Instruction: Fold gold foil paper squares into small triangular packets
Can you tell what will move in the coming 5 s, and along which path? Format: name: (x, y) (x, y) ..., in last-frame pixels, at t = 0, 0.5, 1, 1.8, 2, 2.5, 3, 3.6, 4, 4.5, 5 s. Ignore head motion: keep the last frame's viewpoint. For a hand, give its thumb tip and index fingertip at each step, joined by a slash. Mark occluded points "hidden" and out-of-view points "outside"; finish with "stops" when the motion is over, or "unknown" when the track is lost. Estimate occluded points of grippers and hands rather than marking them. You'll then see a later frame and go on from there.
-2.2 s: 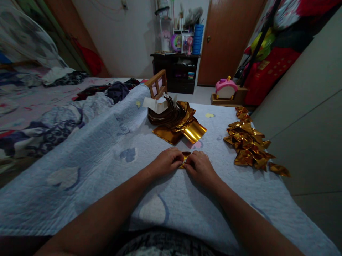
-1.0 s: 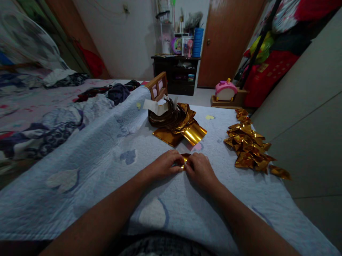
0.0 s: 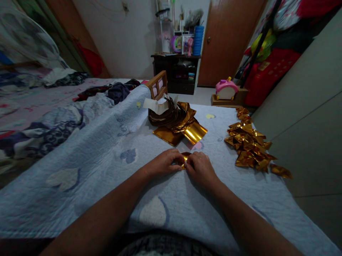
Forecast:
right hand: (187, 163)/(187, 165) (186, 164)/(187, 166) (186, 163)/(187, 165) (186, 164)/(187, 164) (186, 163)/(187, 164) (187, 164)/(188, 165) (187, 163)/(188, 165) (187, 163)/(188, 164) (186, 164)/(189, 161) (194, 165)/(194, 155) (190, 161)/(186, 157)

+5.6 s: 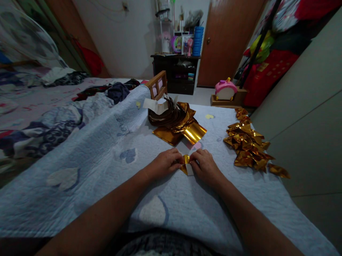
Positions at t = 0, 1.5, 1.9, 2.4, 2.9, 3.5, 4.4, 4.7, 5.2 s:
small folded gold foil paper: (186, 164) (184, 166) (184, 168) (183, 168) (182, 168) (181, 168) (184, 168) stops
left hand: (180, 166)/(182, 165) (183, 158)/(186, 156) (185, 160)/(188, 155) (182, 160)/(184, 158) (180, 164)/(183, 167) (175, 179)/(182, 170) (181, 179)/(187, 165) (181, 180)/(187, 166) (186, 175)/(183, 172)
right hand: (192, 161)/(190, 162) (192, 163)/(189, 162) (191, 164)/(188, 163) (187, 164)/(184, 167) (188, 178)/(186, 175) (187, 177)/(180, 172) (194, 165)/(189, 165) (188, 164)/(185, 163) (187, 164)/(184, 165)

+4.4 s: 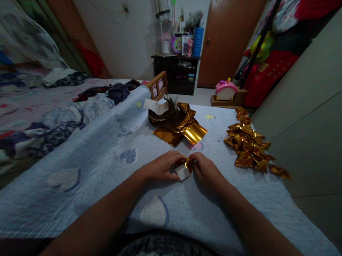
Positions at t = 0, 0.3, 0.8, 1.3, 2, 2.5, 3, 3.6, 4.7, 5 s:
left hand: (182, 179)/(187, 165) (181, 181)/(187, 167) (186, 176)/(183, 172) (185, 170)/(186, 171) (185, 168)/(184, 171) (186, 168)/(185, 169) (185, 166)/(186, 168) (184, 165)/(185, 167) (184, 168)/(183, 168) (185, 169)/(183, 168)
right hand: (194, 165)/(189, 165) (188, 164)/(185, 164) (188, 165)/(184, 165) (187, 165)/(184, 165) (190, 164)/(190, 161) (191, 162)/(190, 159) (191, 164)/(189, 165) (186, 168)/(187, 167) stops

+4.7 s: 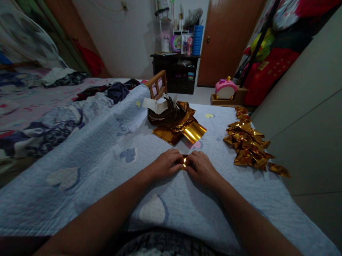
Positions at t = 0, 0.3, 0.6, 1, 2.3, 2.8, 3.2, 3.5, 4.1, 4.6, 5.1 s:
left hand: (183, 167)/(182, 166) (184, 168)/(182, 167) (184, 168)/(182, 166) (181, 168)/(182, 166) (181, 167)/(182, 166) (179, 167)/(181, 161) (180, 165)/(180, 156) (182, 168)/(180, 164) (182, 162)/(186, 161) (185, 162)/(186, 163) (183, 159)/(184, 160)
right hand: (186, 166)/(186, 166) (187, 166)/(186, 166) (187, 166)/(187, 166) (185, 165)/(186, 165) (190, 167)/(186, 159) (188, 168)/(187, 166) (188, 166)/(185, 164) (191, 164)/(188, 164) (195, 161)/(189, 162) stops

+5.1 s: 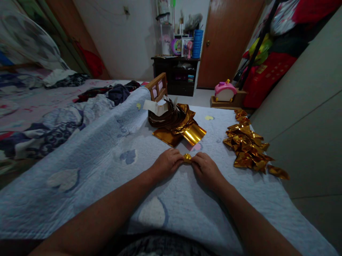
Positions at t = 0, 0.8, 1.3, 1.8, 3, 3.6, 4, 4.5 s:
left hand: (183, 161)/(184, 162) (183, 163)/(182, 162) (185, 162)/(186, 163) (185, 161)/(183, 158) (189, 163)/(187, 167) (189, 161)/(184, 167) (190, 162)/(184, 168) (189, 163)/(181, 168)
right hand: (193, 162)/(189, 164) (194, 163)/(192, 164) (190, 162)/(189, 165) (192, 159)/(192, 159) (190, 163)/(192, 169) (194, 163)/(195, 170) (189, 164)/(190, 166) (192, 163)/(196, 167)

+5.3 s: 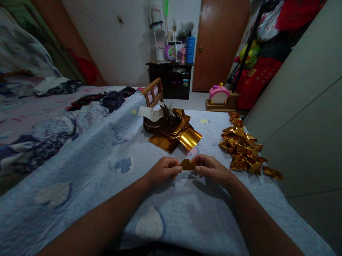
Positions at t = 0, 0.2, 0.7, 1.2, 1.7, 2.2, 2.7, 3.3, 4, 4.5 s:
left hand: (185, 170)/(177, 175) (186, 172)/(178, 178) (187, 174)/(182, 176) (185, 168)/(180, 175) (184, 163)/(180, 167) (183, 163)/(182, 161) (184, 167)/(183, 163) (183, 169)/(182, 166) (182, 167)/(182, 156) (180, 163)/(180, 155)
right hand: (192, 168)/(191, 167) (185, 167)/(189, 170) (188, 166)/(188, 170) (187, 167)/(190, 173) (187, 168)/(188, 168) (187, 169)/(185, 163) (187, 168)/(186, 164) (188, 168)/(185, 169) (186, 166)/(188, 174) (184, 172)/(184, 164)

